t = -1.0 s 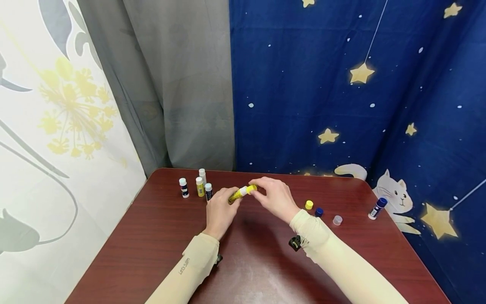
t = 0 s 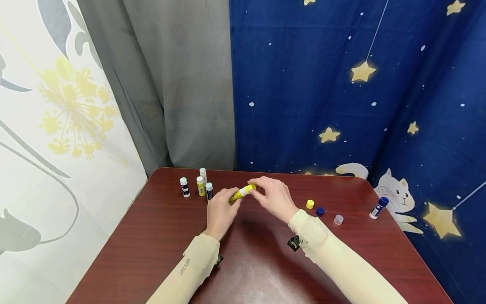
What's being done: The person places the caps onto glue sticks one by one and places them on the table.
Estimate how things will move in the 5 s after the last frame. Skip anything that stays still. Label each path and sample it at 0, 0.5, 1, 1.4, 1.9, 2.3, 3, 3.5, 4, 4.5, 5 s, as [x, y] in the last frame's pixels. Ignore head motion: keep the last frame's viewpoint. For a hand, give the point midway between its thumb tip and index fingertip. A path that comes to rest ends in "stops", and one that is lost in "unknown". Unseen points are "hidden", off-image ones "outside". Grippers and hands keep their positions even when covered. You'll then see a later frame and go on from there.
yellow glue stick: [240, 194] [241, 195] [241, 196] [241, 197] [243, 198] [242, 199] [243, 196] [259, 193] [276, 189] [298, 186] [316, 188]
yellow cap: [251, 187] [250, 190] [249, 191] [249, 193] [250, 194] [249, 194] [254, 189] [270, 186] [287, 182] [309, 180] [326, 181]
left hand: [236, 195] [237, 196] [238, 196] [239, 197] [241, 197] [240, 198] [239, 197] [218, 189] [209, 187] stops
right hand: [244, 188] [244, 190] [243, 192] [243, 192] [244, 194] [244, 195] [248, 190] [263, 187] [280, 184] [302, 181] [320, 183]

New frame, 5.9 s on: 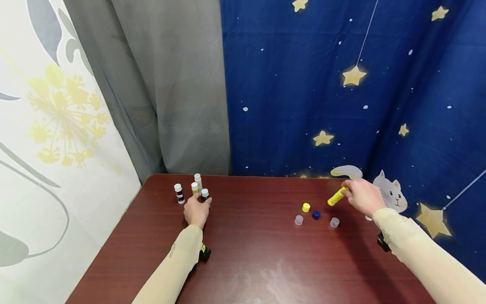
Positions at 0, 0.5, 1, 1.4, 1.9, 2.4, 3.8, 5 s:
yellow glue stick: [336, 197] [348, 203] [356, 207] [360, 209] [362, 209] stops
yellow cap: [345, 190] [355, 196] [362, 200] [365, 201] stops
dark blue glue stick: [204, 195] [206, 193] [210, 190] [215, 190] [218, 192] [219, 193] [221, 196] [226, 200]
left hand: [203, 196] [206, 195] [209, 190] [213, 191] [215, 192] [216, 193] [218, 195] [224, 197]
right hand: [339, 192] [350, 198] [357, 201] [360, 203] [361, 203] [358, 201] [316, 204] [312, 216]

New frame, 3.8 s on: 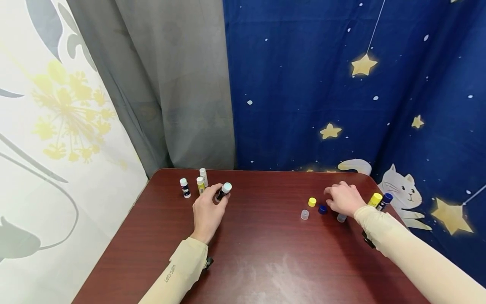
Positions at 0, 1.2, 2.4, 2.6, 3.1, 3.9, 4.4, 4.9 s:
dark blue glue stick: [223, 192] [229, 195] [232, 196] [233, 195] [234, 194] [235, 194] [238, 195] [240, 195]
dark blue cap: [323, 209] [322, 210] [320, 195] [318, 193] [311, 188] [298, 186] [290, 185] [284, 185]
left hand: [222, 190] [228, 192] [230, 194] [231, 194] [232, 192] [233, 193] [235, 193] [237, 194]
right hand: [322, 199] [318, 211] [316, 196] [314, 193] [306, 188] [292, 187] [285, 186] [279, 185]

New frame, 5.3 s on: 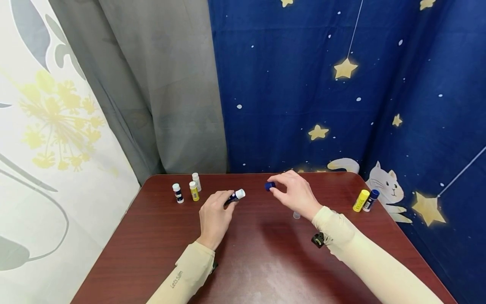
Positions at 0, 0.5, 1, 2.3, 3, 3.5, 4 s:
dark blue cap: [270, 186] [263, 187] [257, 190] [249, 195] stops
right hand: [265, 186] [258, 187] [253, 190] [246, 196] stops

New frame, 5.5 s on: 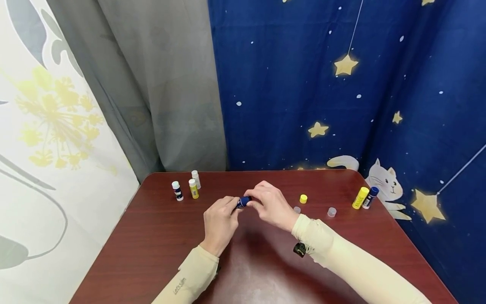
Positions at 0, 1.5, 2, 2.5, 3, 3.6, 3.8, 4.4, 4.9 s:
dark blue glue stick: [240, 203] [253, 191] [269, 187] [293, 184] [307, 182] [320, 185] [323, 187] [333, 190] [339, 192]
dark blue cap: [246, 200] [265, 184] [281, 180] [304, 177] [318, 176] [330, 179] [333, 181] [341, 183] [346, 185]
left hand: [237, 203] [207, 183] [201, 180] [195, 176] [191, 177] [187, 178] [187, 179] [187, 186] [189, 188]
right hand: [241, 201] [261, 184] [277, 181] [300, 179] [315, 177] [325, 179] [328, 181] [337, 183] [341, 186]

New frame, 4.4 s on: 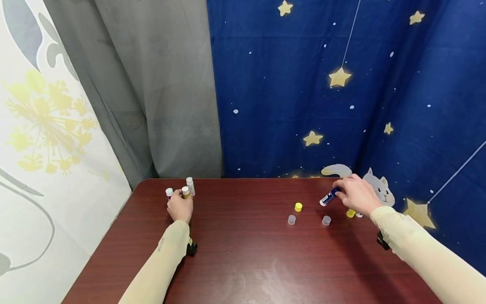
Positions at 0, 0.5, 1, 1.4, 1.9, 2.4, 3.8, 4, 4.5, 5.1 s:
dark blue glue stick: [328, 198] [333, 201] [337, 203] [341, 206] [343, 210] stops
dark blue cap: [336, 192] [340, 194] [344, 197] [346, 198] [347, 201] [346, 201] hidden hidden [347, 199] [347, 199]
yellow glue stick: [186, 193] [186, 193] [189, 191] [191, 188] [196, 186] [200, 183] [207, 186] [210, 187] [213, 188] [212, 191]
left hand: [182, 193] [183, 195] [186, 193] [189, 190] [193, 187] [198, 185] [206, 183] [209, 183] [212, 185] [210, 187]
right hand: [331, 192] [336, 194] [339, 197] [341, 199] [342, 202] [342, 202] [325, 192] [317, 190] [303, 194] [294, 203]

